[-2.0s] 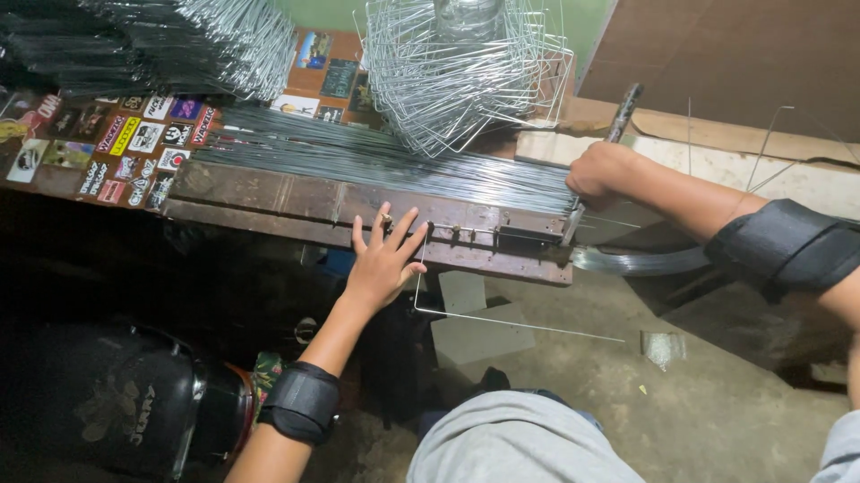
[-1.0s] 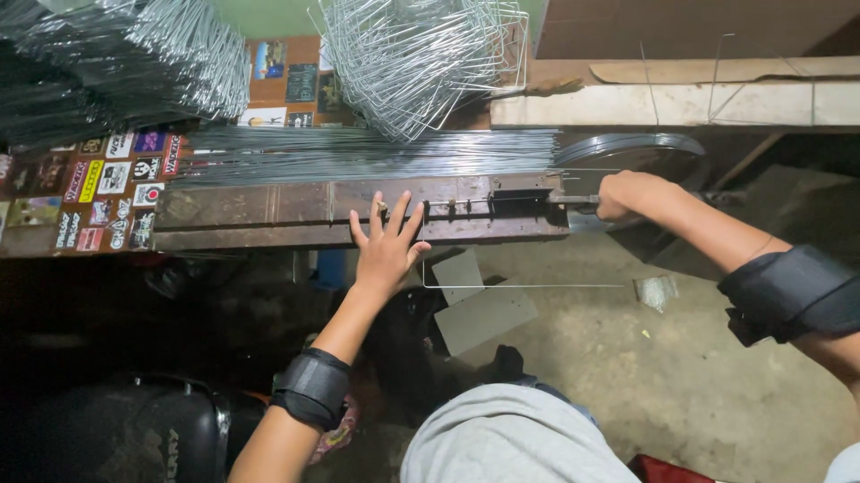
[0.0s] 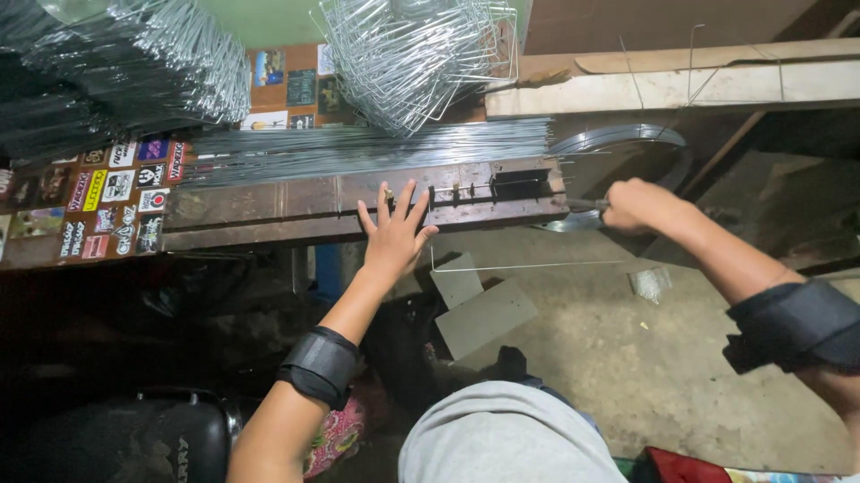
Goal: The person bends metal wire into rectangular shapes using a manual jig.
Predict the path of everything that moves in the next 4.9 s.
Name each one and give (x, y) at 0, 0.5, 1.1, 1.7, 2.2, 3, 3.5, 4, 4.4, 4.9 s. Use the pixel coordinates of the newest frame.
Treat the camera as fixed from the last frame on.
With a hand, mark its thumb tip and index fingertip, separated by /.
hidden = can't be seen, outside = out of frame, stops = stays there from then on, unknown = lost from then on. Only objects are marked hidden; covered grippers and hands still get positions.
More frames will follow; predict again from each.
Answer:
metal bending lever: (652, 213) (630, 251) (702, 135) (634, 156) (631, 162) (624, 163) (637, 119) (587, 105) (552, 96) (552, 110)
wire piece bent into a rectangle: (457, 270) (461, 270) (464, 161) (466, 255) (467, 268) stops
left hand: (436, 229)/(426, 194) (432, 228)/(426, 194) (426, 178)/(425, 175) (424, 229)/(418, 198) (433, 231)/(426, 204) (432, 221)/(430, 195) stops
right hand: (612, 212)/(620, 210) (598, 263)/(590, 265) (661, 151)/(645, 145) (610, 172)/(592, 154) (600, 175)/(595, 166) (601, 175)/(589, 169) (618, 150)/(604, 139) (578, 136)/(586, 131) (555, 128)/(558, 128) (553, 137)/(553, 137)

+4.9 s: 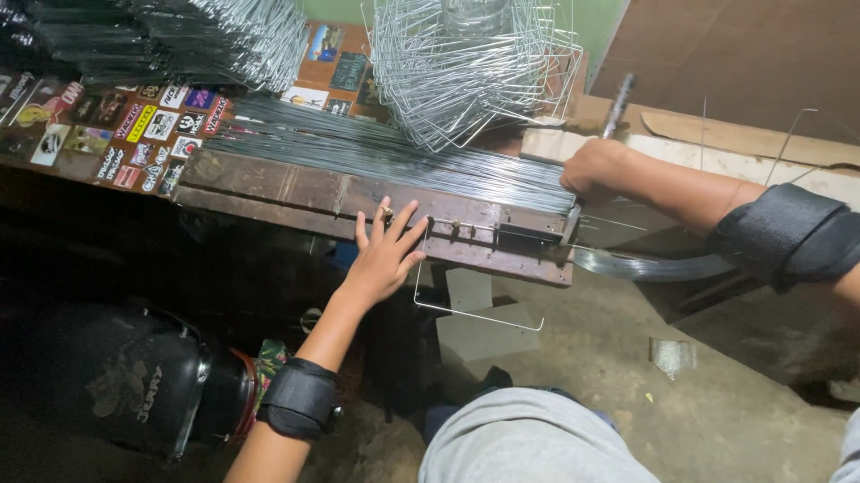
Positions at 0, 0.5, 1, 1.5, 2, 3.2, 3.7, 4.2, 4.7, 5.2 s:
metal bending lever: (597, 161) (637, 183) (661, 226) (669, 262) (661, 282) (607, 310) (592, 309) (580, 270) (602, 265) (596, 271)
wire piece bent into a rectangle: (447, 310) (448, 306) (447, 306) (451, 304) (461, 306) (463, 307) (490, 299) (467, 321) (483, 317) (507, 312)
left hand: (423, 253)/(427, 221) (427, 255)/(429, 219) (429, 253)/(429, 217) (431, 253)/(430, 216) (432, 252)/(431, 214) (429, 249)/(427, 213) (434, 243)/(432, 201) (450, 282)/(461, 253) (443, 278)/(457, 262) (458, 273)/(466, 252)
right hand: (589, 191)/(591, 190) (619, 215)/(621, 209) (627, 244)/(640, 244) (626, 264)/(638, 266) (614, 269)/(627, 269) (569, 292)/(573, 304) (554, 291)/(556, 298) (545, 273)/(550, 259) (576, 246)/(588, 234) (569, 252)/(572, 214)

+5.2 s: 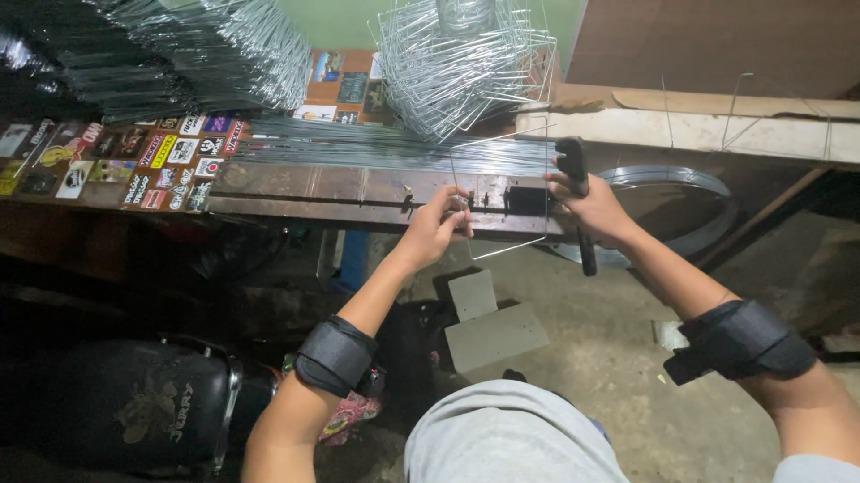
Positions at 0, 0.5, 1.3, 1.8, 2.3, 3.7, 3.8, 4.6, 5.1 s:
metal bending lever: (579, 201) (585, 203) (595, 237) (587, 258) (584, 261) (577, 270) (578, 269) (650, 163) (608, 118)
wire piece bent into a rectangle: (509, 248) (531, 261) (524, 289) (519, 303) (517, 306) (513, 313) stops
left hand: (463, 216)/(468, 198) (482, 215)/(485, 186) (480, 219)/(474, 180) (479, 233)/(475, 196) (479, 237)/(476, 199) (480, 229)/(476, 196) stops
right hand: (554, 186)/(552, 159) (558, 194)/(550, 183) (569, 226)/(565, 219) (564, 245)/(565, 241) (560, 249)/(562, 242) (550, 250)/(552, 251) (550, 250)/(552, 251) (611, 196)/(619, 185) (594, 157)/(602, 155)

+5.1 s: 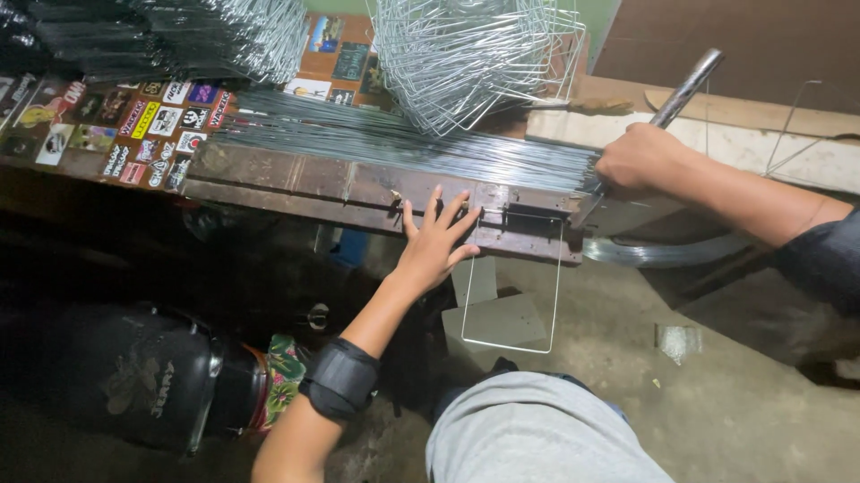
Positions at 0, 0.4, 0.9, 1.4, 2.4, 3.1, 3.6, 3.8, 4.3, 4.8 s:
metal bending lever: (645, 137) (595, 132) (602, 142) (651, 167) (625, 267) (613, 295) (582, 309) (586, 309) (614, 282) (654, 262)
wire piece bent into a rectangle: (507, 346) (503, 344) (499, 339) (502, 340) (501, 345) (503, 346) (504, 350) (507, 355) (536, 343) (593, 344)
left hand: (476, 253)/(477, 213) (473, 252)/(475, 210) (474, 251)/(474, 208) (475, 253)/(475, 210) (477, 255)/(476, 212) (479, 258)/(477, 212) (484, 254)/(479, 216) (485, 245)/(482, 215) (481, 216)/(479, 201) (509, 214)/(508, 217)
right hand: (621, 180)/(631, 178) (587, 165)/(595, 162) (602, 171)/(606, 164) (626, 205)/(638, 201) (608, 265)/(620, 282) (583, 282)/(585, 280) (558, 290)/(549, 293) (563, 294)/(551, 293) (586, 263)/(575, 264) (621, 252)/(607, 252)

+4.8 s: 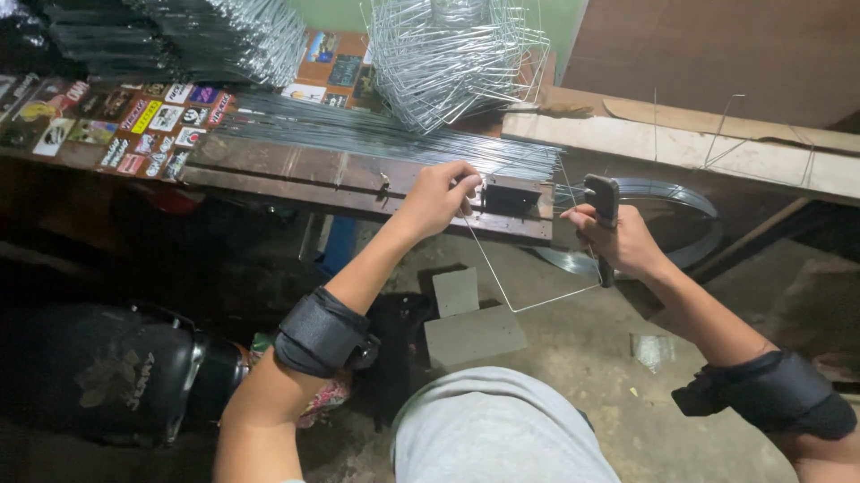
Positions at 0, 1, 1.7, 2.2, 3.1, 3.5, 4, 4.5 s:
metal bending lever: (605, 225) (614, 220) (611, 218) (616, 213) (613, 215) (611, 216) (636, 182) (613, 137)
wire piece bent into a rectangle: (555, 298) (565, 290) (564, 284) (565, 272) (566, 267) (565, 265) (514, 206) outside
left hand: (479, 179)/(479, 185) (502, 175)/(504, 178) (502, 172)/(502, 176) (495, 166)/(495, 171) (487, 160)/(486, 165) (484, 157)/(485, 162) (434, 124)/(438, 128) outside
right hand: (577, 217)/(566, 221) (587, 213)/(576, 214) (583, 210)/(573, 211) (590, 201)/(577, 194) (585, 210)/(577, 206) (585, 207)/(576, 199) (612, 161)/(602, 151) (584, 125)/(576, 127)

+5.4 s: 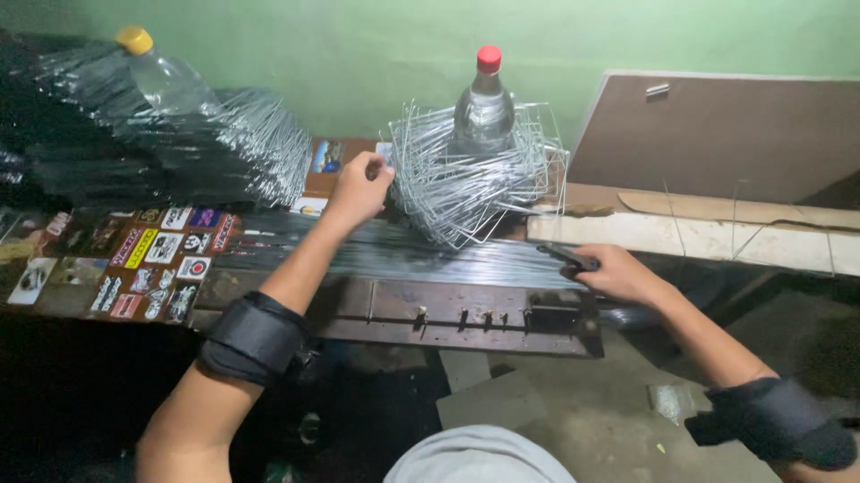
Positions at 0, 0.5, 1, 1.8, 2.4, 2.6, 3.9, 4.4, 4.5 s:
metal bending lever: (598, 272) (595, 267) (611, 266) (707, 321) (701, 335) (702, 318) (695, 318) (707, 324) (710, 324)
straight wire piece: hidden hidden hidden (533, 287) (614, 321) (629, 319) (614, 318) stops
left hand: (393, 171)/(385, 161) (386, 273)/(381, 266) (381, 281)/(379, 269) (404, 278)/(402, 275) (485, 310)/(484, 306) (475, 326)/(474, 310) (504, 352)/(480, 308) stops
right hand: (576, 276)/(571, 263) (560, 273)/(542, 259) (574, 265)/(561, 258) (707, 324)/(687, 300) (674, 338)/(655, 318) (676, 322)/(658, 310) (660, 319)/(650, 311) (682, 325)/(661, 316) (682, 324)/(663, 316)

